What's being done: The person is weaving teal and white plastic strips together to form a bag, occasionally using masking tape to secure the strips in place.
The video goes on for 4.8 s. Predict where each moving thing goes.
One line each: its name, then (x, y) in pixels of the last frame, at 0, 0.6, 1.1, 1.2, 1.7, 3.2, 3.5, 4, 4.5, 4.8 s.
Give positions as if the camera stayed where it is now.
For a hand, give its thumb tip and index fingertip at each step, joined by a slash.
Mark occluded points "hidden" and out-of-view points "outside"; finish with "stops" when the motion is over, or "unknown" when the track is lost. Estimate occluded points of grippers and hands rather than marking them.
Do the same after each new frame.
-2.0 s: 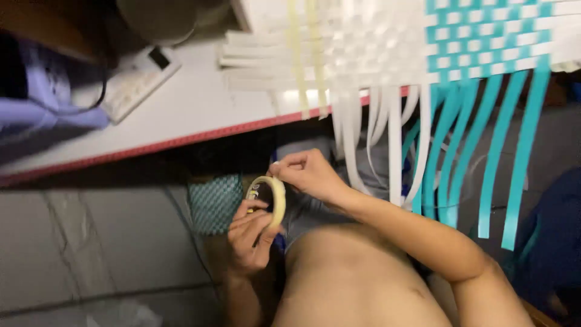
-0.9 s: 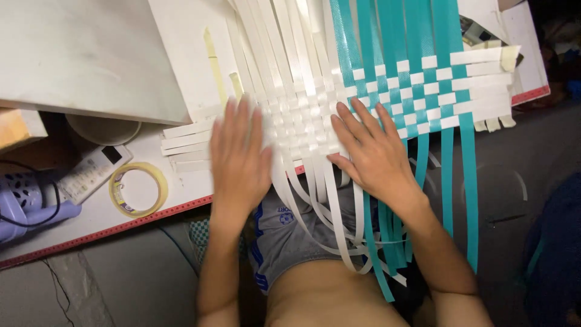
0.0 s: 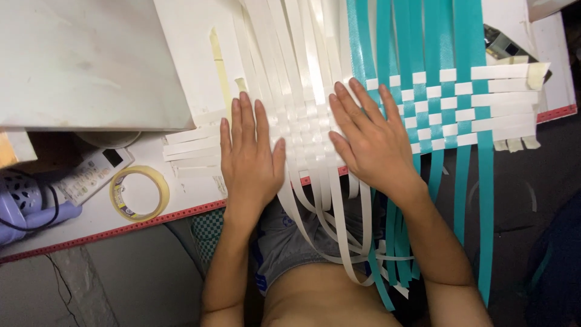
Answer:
left hand: (283, 140)/(260, 103) (294, 208)/(274, 176) (268, 133)/(251, 96) (268, 135)/(252, 97) (278, 147)/(255, 108) (296, 217)/(274, 187) (287, 225)/(276, 198) (282, 181)/(283, 157) (311, 168)/(304, 136) (339, 172)/(337, 134)
right hand: (327, 132)/(327, 98) (328, 129)/(328, 95) (331, 129)/(329, 94) (331, 128)/(329, 95) (331, 126)/(330, 94) (331, 126)/(331, 94) (331, 126)/(332, 96) (348, 130)/(341, 113) (407, 153)/(414, 124) (514, 123)/(555, 99)

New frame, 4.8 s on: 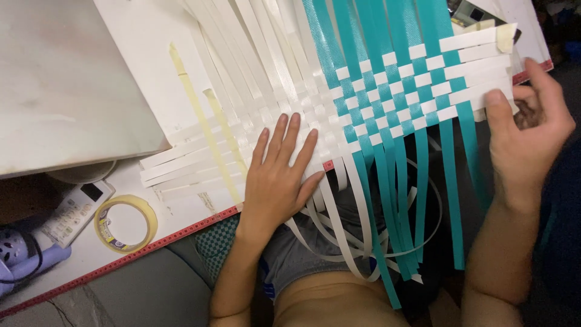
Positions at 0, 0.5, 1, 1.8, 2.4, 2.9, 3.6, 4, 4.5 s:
teal and white woven strip panel: (338, 114) (342, 121) (339, 123) (277, 146) (267, 136) (258, 145) (234, 153) stops
left hand: (324, 171)/(314, 133) (317, 168)/(308, 134) (305, 170)/(311, 140) (267, 171)/(243, 143) (266, 172)/(247, 148) (213, 203)/(205, 174) (174, 181)/(160, 167) (165, 180)/(144, 171) (162, 183)/(131, 171)
right hand: (489, 93)/(525, 63) (519, 122)/(529, 104) (472, 83)/(473, 37) (262, 260)/(254, 232) (301, 134)/(321, 79) (271, 157)/(310, 61) (267, 143)/(249, 100) (267, 138)/(244, 102) (264, 138)/(243, 103)

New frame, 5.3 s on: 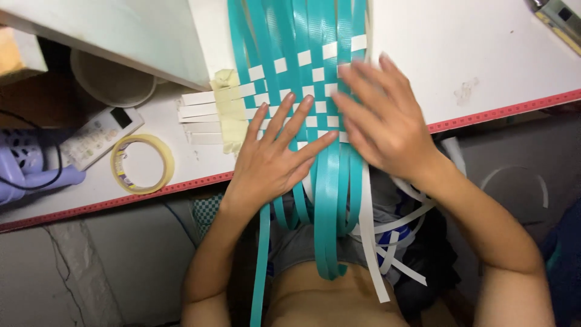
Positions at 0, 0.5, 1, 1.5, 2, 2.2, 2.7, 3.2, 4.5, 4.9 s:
left hand: (318, 152)/(337, 130) (364, 156)/(353, 146) (351, 153)/(366, 146) (352, 151)/(357, 146) (344, 141)/(357, 148) (340, 145)/(351, 148) (346, 153)/(354, 147) (342, 147)/(351, 134) stops
right hand: (342, 111)/(333, 92) (372, 170)/(371, 151) (397, 169)/(376, 148) (396, 132)/(397, 132) (396, 116)/(433, 89) (408, 113)/(451, 109) (372, 166)/(363, 162) (358, 153)/(353, 157) (364, 159)/(360, 161) (362, 162)/(353, 161)

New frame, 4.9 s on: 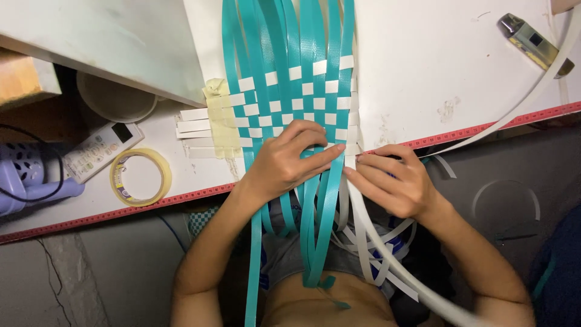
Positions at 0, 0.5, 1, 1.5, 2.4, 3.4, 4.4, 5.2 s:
left hand: (334, 158)/(340, 151) (338, 159)/(341, 155) (344, 160)/(343, 159) (346, 159)/(350, 155) (363, 162)/(360, 162) (363, 158)/(346, 157) (366, 163)/(355, 163) (359, 160)/(347, 167)
right hand: (352, 175)/(344, 174) (356, 158)/(356, 158) (351, 147)/(349, 146) (360, 167)/(348, 163) (366, 165)/(364, 148) (365, 180)/(355, 179) (369, 152)/(373, 158) (358, 154)/(364, 156)

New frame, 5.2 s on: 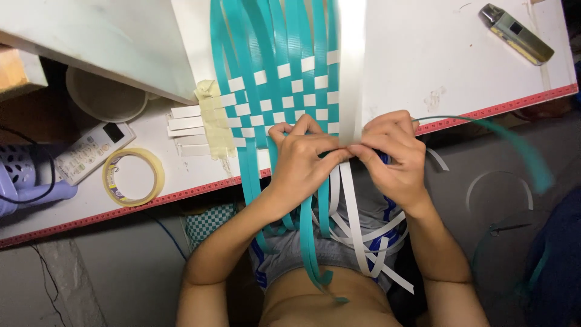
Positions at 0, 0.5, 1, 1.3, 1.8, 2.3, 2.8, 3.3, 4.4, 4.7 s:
teal and white woven strip panel: (280, 104) (280, 100) (281, 98) (281, 99) (281, 97) (278, 93) (277, 95) (277, 93) (281, 94) (283, 93)
left hand: (350, 149)/(338, 158) (343, 150)/(346, 145) (325, 160)/(331, 155) (316, 159)/(314, 156) (316, 161)/(312, 164) (316, 157)/(317, 155) (320, 161)/(317, 162) (316, 167)/(317, 167) (346, 151)/(346, 143) (334, 138)/(338, 133)

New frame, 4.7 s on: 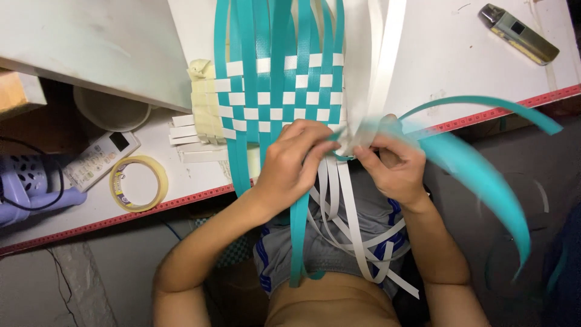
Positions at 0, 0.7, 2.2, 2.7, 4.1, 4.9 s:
left hand: (331, 143)/(335, 138) (324, 129)/(326, 129) (341, 146)/(340, 152) (343, 142)/(349, 145) (329, 143)/(328, 151) (339, 142)/(338, 147)
right hand: (353, 149)/(361, 151) (346, 164)/(342, 171) (353, 156)/(353, 147) (359, 147)/(359, 142) (382, 156)/(386, 156) (360, 153)/(360, 149)

